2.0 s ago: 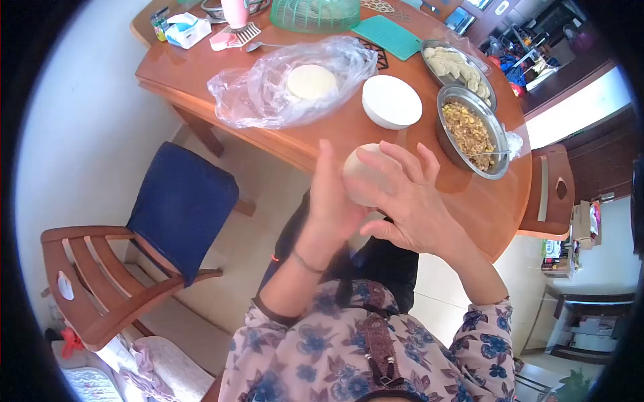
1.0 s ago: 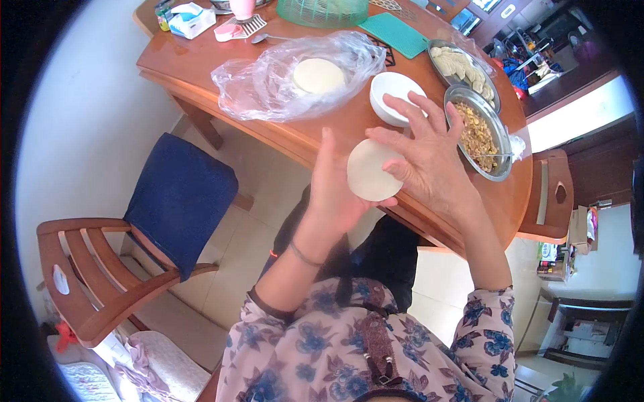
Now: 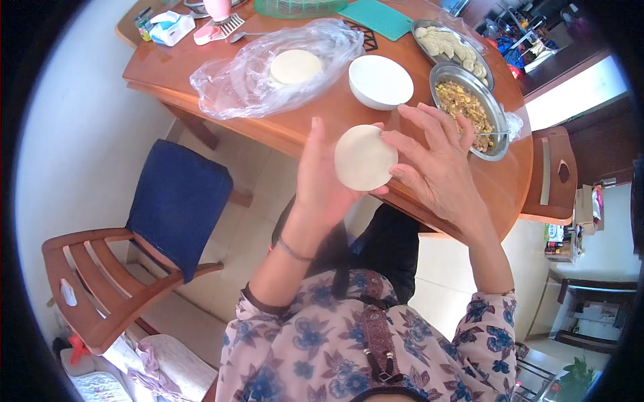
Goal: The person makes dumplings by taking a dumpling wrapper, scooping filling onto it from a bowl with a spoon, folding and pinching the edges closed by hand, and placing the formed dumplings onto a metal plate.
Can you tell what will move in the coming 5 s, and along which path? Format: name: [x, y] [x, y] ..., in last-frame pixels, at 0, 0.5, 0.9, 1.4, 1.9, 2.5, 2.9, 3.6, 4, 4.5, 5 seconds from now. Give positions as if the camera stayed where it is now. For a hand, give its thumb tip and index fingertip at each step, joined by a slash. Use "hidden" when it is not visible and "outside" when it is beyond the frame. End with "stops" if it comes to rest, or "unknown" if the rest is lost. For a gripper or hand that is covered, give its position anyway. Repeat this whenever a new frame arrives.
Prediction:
round dumpling wrapper: [365, 158] [369, 163] [357, 166] [356, 173] [357, 181] [356, 178] [358, 181] [352, 189] [362, 206] [402, 196] [411, 177]
left hand: [315, 116]/[385, 129] [353, 139]/[373, 124] [343, 150]/[340, 147] [345, 156]/[344, 150] [349, 164]/[347, 148] [349, 161]/[349, 152] [352, 163]/[352, 158] [354, 183]/[355, 171] [361, 189]/[364, 185] [405, 180]/[406, 175] [413, 162]/[413, 159]
right hand: [391, 169]/[394, 140] [383, 143]/[380, 141] [367, 148]/[365, 141] [360, 153]/[359, 144] [356, 159]/[355, 156] [369, 171]/[371, 160] [365, 169]/[367, 161] [364, 178]/[364, 169] [476, 136]/[476, 122] [498, 137]/[504, 135] [499, 130]/[499, 133]

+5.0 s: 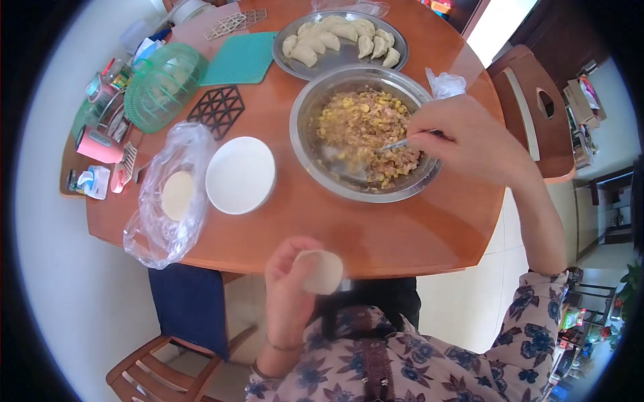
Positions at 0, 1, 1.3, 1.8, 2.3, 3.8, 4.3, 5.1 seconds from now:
round dumpling wrapper: [319, 271] [317, 265] [317, 266] [317, 267] [319, 265] [315, 264] [317, 262] [309, 227]
metal spoon with patterned handle: [399, 144] [421, 156] [418, 159] [421, 160] [413, 171] [394, 138] [380, 166] [426, 147]
left hand: [314, 254]/[316, 246] [311, 249]/[314, 242] [312, 249]/[314, 241] [311, 249]/[316, 243] [312, 249]/[316, 240] [301, 249]/[311, 237] [303, 249]/[312, 237] [265, 220]/[287, 198]
right hand: [417, 139]/[423, 138] [468, 172]/[453, 160] [462, 175]/[445, 164] [463, 171]/[456, 170] [445, 174]/[446, 175] [420, 141]/[417, 143] [399, 172]/[400, 165] [456, 152]/[450, 160]

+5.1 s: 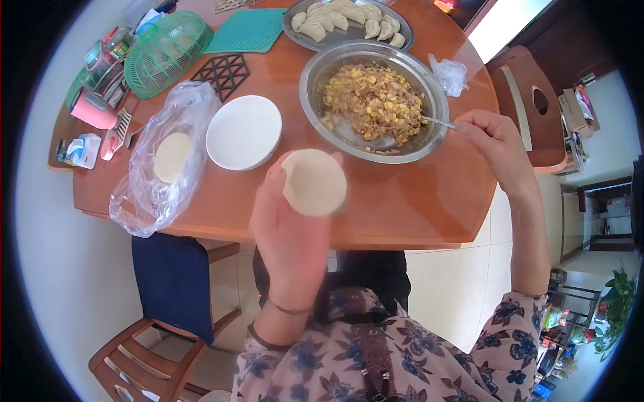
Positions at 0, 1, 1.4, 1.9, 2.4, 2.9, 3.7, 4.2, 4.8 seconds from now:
round dumpling wrapper: [314, 182] [313, 186] [309, 190] [300, 195] [298, 194] [302, 193] [310, 198] [315, 204] [321, 210]
metal spoon with patterned handle: [431, 120] [438, 131] [364, 193] [345, 209] [346, 208] [350, 206] [357, 207] [369, 207] [388, 204]
left hand: [269, 171]/[293, 151] [250, 185]/[293, 153] [243, 207]/[279, 159] [245, 220]/[274, 168] [245, 221]/[266, 166] [249, 221]/[273, 164] [313, 204]/[288, 170] [318, 208]/[295, 172] [320, 214]/[302, 177]
right hand: [460, 125]/[453, 134] [480, 147]/[468, 152] [405, 218]/[407, 214] [375, 236]/[379, 229] [379, 235]/[379, 230] [383, 233]/[383, 226] [391, 230]/[392, 226] [403, 229]/[403, 225] [425, 227]/[424, 225]

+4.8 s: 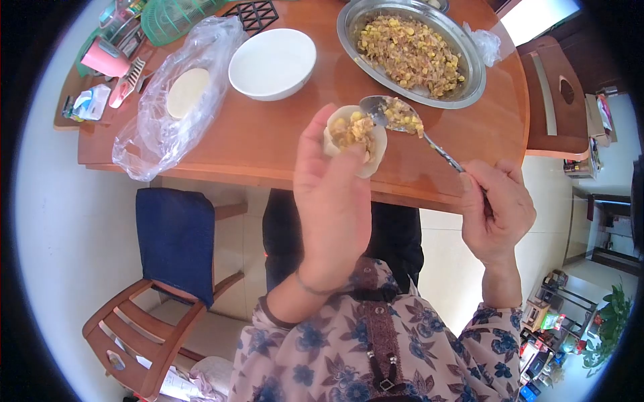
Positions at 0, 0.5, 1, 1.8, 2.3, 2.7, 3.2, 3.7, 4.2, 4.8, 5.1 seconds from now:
round dumpling wrapper: [355, 141] [351, 155] [351, 161] [350, 171] [349, 185] [363, 194] [360, 207] [356, 211] [359, 210] [363, 217] [363, 218]
metal spoon with patterned handle: [429, 141] [427, 147] [412, 158] [416, 180] [448, 83] [441, 88] stops
left hand: [356, 141]/[335, 106] [302, 145]/[335, 118] [284, 145]/[334, 120] [279, 147]/[340, 128] [277, 160]/[340, 141] [283, 162]/[354, 148] [269, 172]/[361, 163] [265, 170]/[357, 166] [275, 166]/[362, 171] [290, 172]/[372, 179] unknown
right hand: [464, 173]/[464, 170] [462, 177]/[465, 173] [453, 184]/[454, 182] [465, 200]/[467, 193] [475, 99]/[473, 93] [439, 172]/[433, 134] [380, 249]/[370, 200] [397, 234]/[386, 201] [421, 228]/[378, 224] [398, 235]/[363, 237] [404, 240]/[370, 244]

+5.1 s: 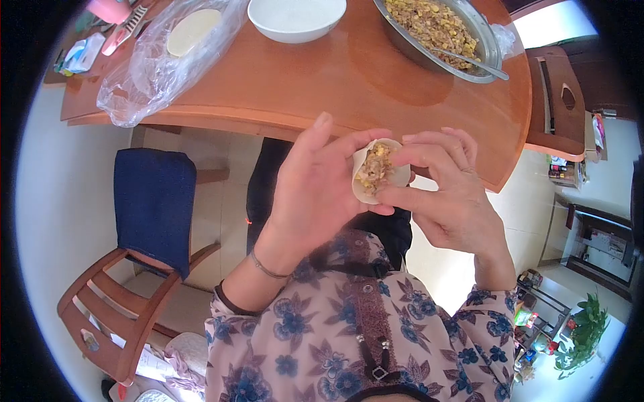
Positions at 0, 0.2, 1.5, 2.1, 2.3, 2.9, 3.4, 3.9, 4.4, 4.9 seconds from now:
round dumpling wrapper: [382, 170] [381, 172] [368, 192] [365, 202] [363, 204] [365, 199] [364, 203] stops
right hand: [419, 201]/[387, 200] [411, 197]/[378, 194] [387, 190]/[390, 182] [382, 211]/[376, 184] [382, 212]/[378, 190] [397, 214]/[395, 201] [392, 205]/[395, 199] [390, 203]/[388, 198] [382, 214]/[378, 195] [377, 208]/[373, 193]

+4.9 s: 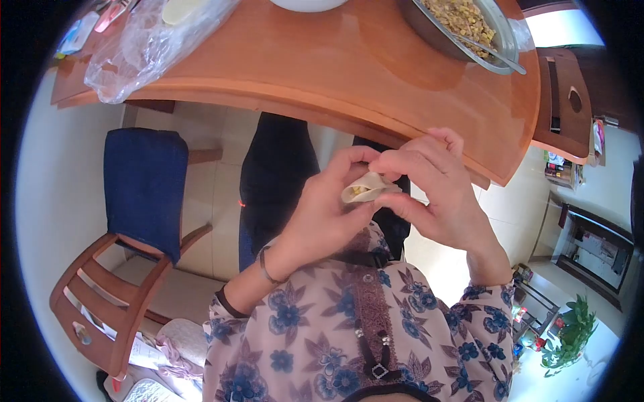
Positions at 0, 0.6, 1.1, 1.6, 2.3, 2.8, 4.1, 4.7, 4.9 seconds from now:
left hand: [378, 203]/[373, 158] [374, 201]/[377, 170] [376, 199]/[378, 179] [373, 199]/[381, 184] [373, 200]/[379, 190] [362, 192]/[369, 163] [380, 187]/[376, 169] [384, 182]/[384, 175] [380, 177]/[380, 171]
right hand: [386, 195]/[384, 178] [380, 187]/[379, 174] [370, 183]/[371, 176] [368, 185]/[367, 177] [364, 181]/[367, 180] [395, 200]/[407, 166] [393, 197]/[399, 186] [394, 188]/[396, 181] [392, 184]/[395, 176]

